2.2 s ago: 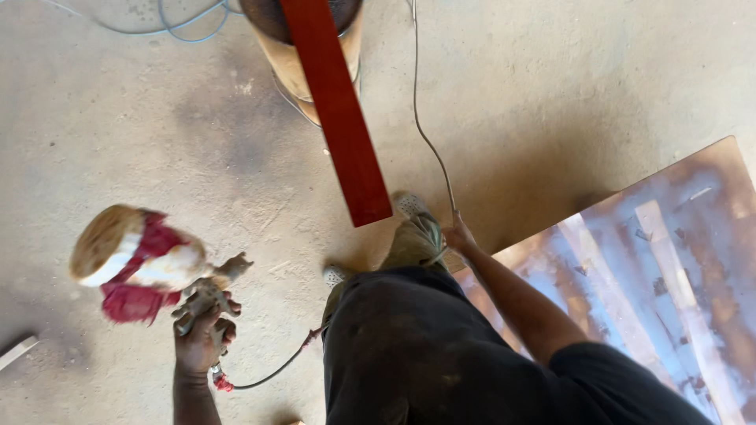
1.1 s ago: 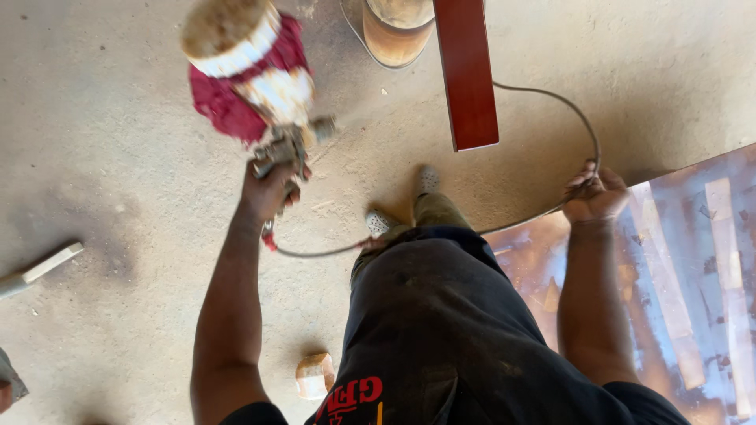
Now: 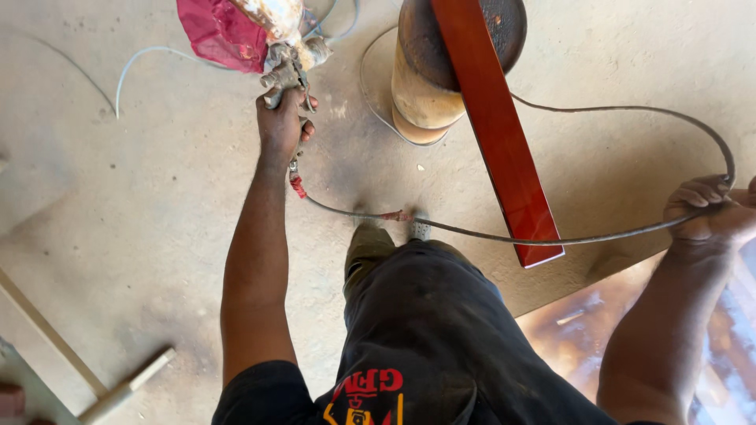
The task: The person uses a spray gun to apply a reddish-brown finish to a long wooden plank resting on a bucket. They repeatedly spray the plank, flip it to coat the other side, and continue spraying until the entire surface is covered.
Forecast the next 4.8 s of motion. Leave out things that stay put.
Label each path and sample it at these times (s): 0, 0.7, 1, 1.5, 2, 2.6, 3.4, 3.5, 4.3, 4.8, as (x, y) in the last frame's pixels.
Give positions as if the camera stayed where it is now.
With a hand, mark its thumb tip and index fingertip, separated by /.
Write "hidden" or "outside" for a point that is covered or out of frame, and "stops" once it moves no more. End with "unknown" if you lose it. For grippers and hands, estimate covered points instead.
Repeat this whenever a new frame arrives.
spray gun with white cup and red rag: (269, 26) outside outside (335, 119) (385, 122) outside outside (390, 34) (429, 54) outside
dark air hose with red tape: (632, 233) (584, 224) (580, 246) (570, 272) (580, 288) (549, 260) (551, 279) (543, 286) (563, 306) (559, 279)
left hand: (298, 90)/(306, 95) outside (280, 22)/(288, 30) (328, 175)/(336, 178) (360, 173)/(362, 177) outside (345, 59)/(348, 69) (360, 101)/(362, 108) (387, 121)/(393, 125) outside
right hand: outside/(729, 187) (708, 203)/(700, 202) (699, 218)/(694, 217) (718, 252)/(675, 234) (728, 275)/(685, 255) (657, 235)/(657, 229) (661, 254)/(653, 244) (682, 269)/(653, 253) (706, 286)/(665, 265) (663, 247)/(658, 240)

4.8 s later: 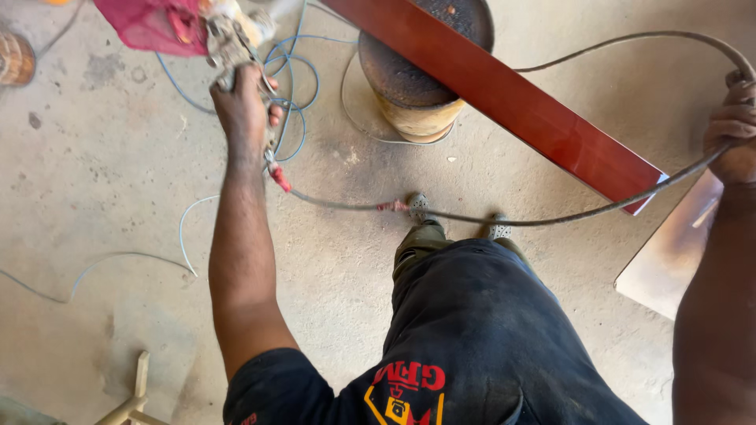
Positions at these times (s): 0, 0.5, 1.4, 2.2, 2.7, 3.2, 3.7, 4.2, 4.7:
spray gun with white cup and red rag: (219, 21) (146, 8) (450, 283) (527, 259) (686, 39) outside outside outside outside
dark air hose with red tape: (656, 189) (656, 169) (661, 173) (707, 135) (727, 56) (720, 10) outside stops
left hand: (252, 69)/(264, 73) (189, 40)/(204, 51) (472, 324)/(474, 315) (573, 301)/(571, 279) (754, 89)/(732, 66) outside outside outside outside
right hand: (755, 91)/(743, 88) (731, 99)/(729, 95) outside outside outside outside outside outside outside

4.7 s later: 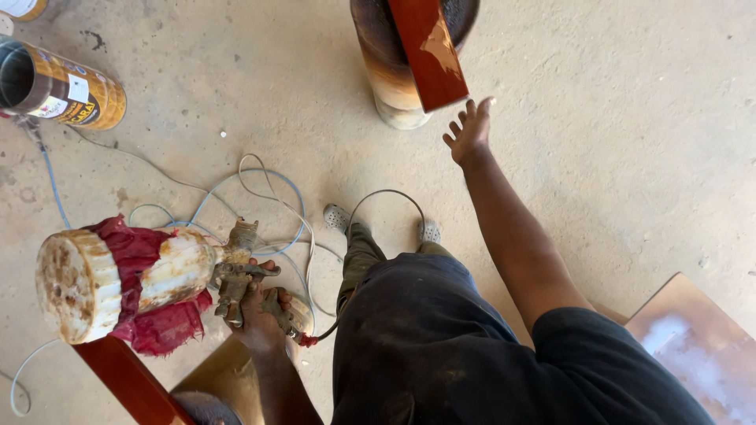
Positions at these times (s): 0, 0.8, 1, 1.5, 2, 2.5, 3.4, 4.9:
spray gun with white cup and red rag: (171, 272) (88, 116) (55, 63) outside outside outside outside outside
left hand: (255, 286)/(249, 262) (155, 153)/(159, 138) (129, 110)/(134, 98) outside outside outside outside outside
right hand: (493, 97)/(472, 100) (436, 89)/(422, 88) (427, 61)/(415, 58) (420, 62)/(417, 59) (416, 47)/(419, 57) (411, 22)/(414, 27) outside outside

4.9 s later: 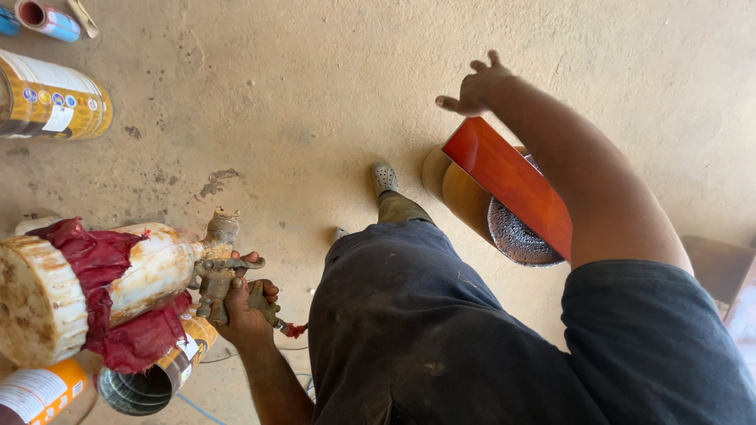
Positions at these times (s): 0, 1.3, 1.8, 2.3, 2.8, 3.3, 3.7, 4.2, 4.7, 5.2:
spray gun with white cup and red rag: (139, 274) (257, 233) (350, 347) outside (465, 411) (575, 413) outside outside outside outside
left hand: (238, 278)/(228, 257) (318, 279)/(319, 247) (409, 359)/(404, 328) outside/(488, 409) (514, 394)/(503, 375) (614, 408)/(611, 396) (670, 418)/(663, 412) outside/(699, 422) outside/(701, 423) outside/(684, 420)
right hand: (438, 104)/(470, 108) (597, 192)/(569, 188) (620, 198)/(581, 191) (570, 182)/(546, 163) (645, 212)/(636, 201) (714, 263)/(684, 262) (724, 260)/(699, 261) (744, 253)/(723, 259) (727, 264)/(703, 267) (731, 258)/(710, 263)

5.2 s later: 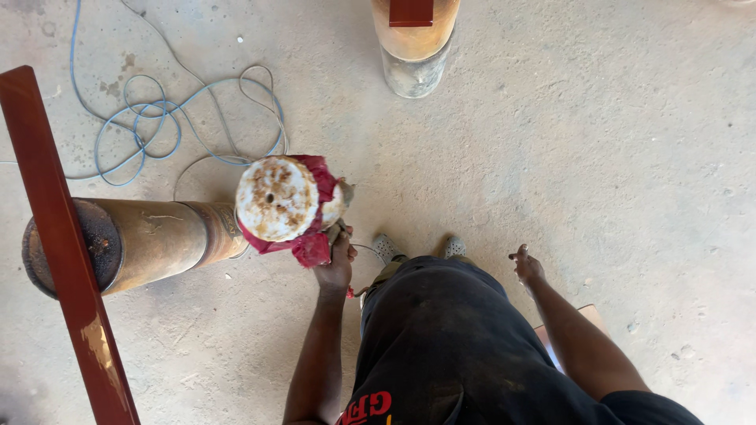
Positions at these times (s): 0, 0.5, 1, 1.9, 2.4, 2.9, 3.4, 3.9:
spray gun with white cup and red rag: (307, 207) (285, 191) (231, 150) outside outside outside outside outside
left hand: (342, 234)/(346, 231) (323, 220)/(327, 217) (266, 193)/(273, 187) (200, 32)/(215, 33) outside outside outside outside
right hand: (521, 237)/(506, 251) (508, 229)/(495, 244) (484, 217)/(473, 233) (425, 120)/(415, 142) (392, 107)/(381, 126) (371, 71)/(359, 92) (358, 3)/(346, 28) outside

